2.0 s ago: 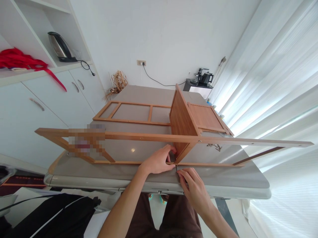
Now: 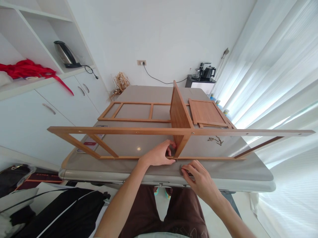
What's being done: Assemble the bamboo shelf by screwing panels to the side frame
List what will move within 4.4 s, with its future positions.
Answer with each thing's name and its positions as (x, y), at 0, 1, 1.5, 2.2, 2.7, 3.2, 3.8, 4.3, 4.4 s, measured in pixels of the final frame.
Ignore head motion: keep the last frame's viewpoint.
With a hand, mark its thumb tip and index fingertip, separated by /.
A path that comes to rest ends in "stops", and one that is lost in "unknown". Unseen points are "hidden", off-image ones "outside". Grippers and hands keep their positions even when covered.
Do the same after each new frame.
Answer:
small black hex key: (181, 169) (178, 167) (176, 168) (177, 161) stops
left hand: (175, 162)/(176, 148) (178, 167)/(181, 167) (175, 168)/(176, 169) (174, 167)/(178, 167) stops
right hand: (185, 171)/(182, 171) (181, 178)/(174, 171) (182, 163)/(181, 155) (182, 152)/(181, 149) (181, 151)/(181, 150) (184, 160)/(181, 150) stops

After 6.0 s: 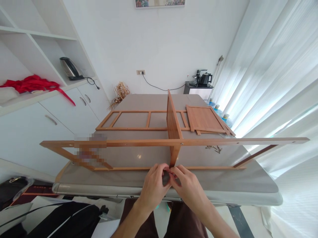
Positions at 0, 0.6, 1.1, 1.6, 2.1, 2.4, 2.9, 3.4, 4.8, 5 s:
small black hex key: (169, 172) (175, 174) (173, 176) (173, 177) (173, 175) (173, 175) (173, 175) (173, 175) (170, 178) (170, 175)
left hand: (167, 177)/(168, 168) (171, 170)/(173, 158) (170, 171)/(172, 157) (170, 171)/(171, 158) stops
right hand: (173, 175)/(170, 174) (182, 176)/(182, 177) (181, 178)/(177, 175) (181, 180)/(177, 181) (181, 179)/(175, 179) (180, 180)/(175, 179) (182, 179)/(175, 178) (180, 179)/(175, 177) (174, 183)/(171, 184) (176, 180)/(174, 181)

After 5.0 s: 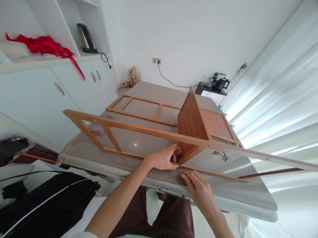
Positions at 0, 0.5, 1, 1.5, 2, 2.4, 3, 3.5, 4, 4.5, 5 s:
right hand: (185, 177)/(182, 178) (185, 175)/(182, 177) (181, 176)/(177, 178) (182, 174)/(180, 179) (183, 174)/(181, 173) (187, 174)/(186, 171) (189, 176)/(185, 174) (190, 179)/(185, 178) (188, 177)/(185, 178) (182, 179)/(179, 178) (186, 175)/(183, 178)

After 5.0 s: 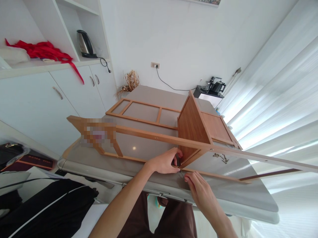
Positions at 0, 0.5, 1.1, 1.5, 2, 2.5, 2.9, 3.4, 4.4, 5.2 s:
small black hex key: (181, 175) (181, 174) (181, 174) (181, 175) (180, 174) (178, 170) (180, 174) (182, 176) (187, 179) (181, 175)
right hand: (188, 179)/(185, 182) (187, 178)/(184, 182) (186, 177)/(183, 180) (185, 178)/(182, 180) (183, 179)/(180, 182) (179, 177)/(176, 177) (187, 177)/(185, 176) (190, 179)/(188, 179) (193, 182)/(189, 182) (186, 180)/(183, 180)

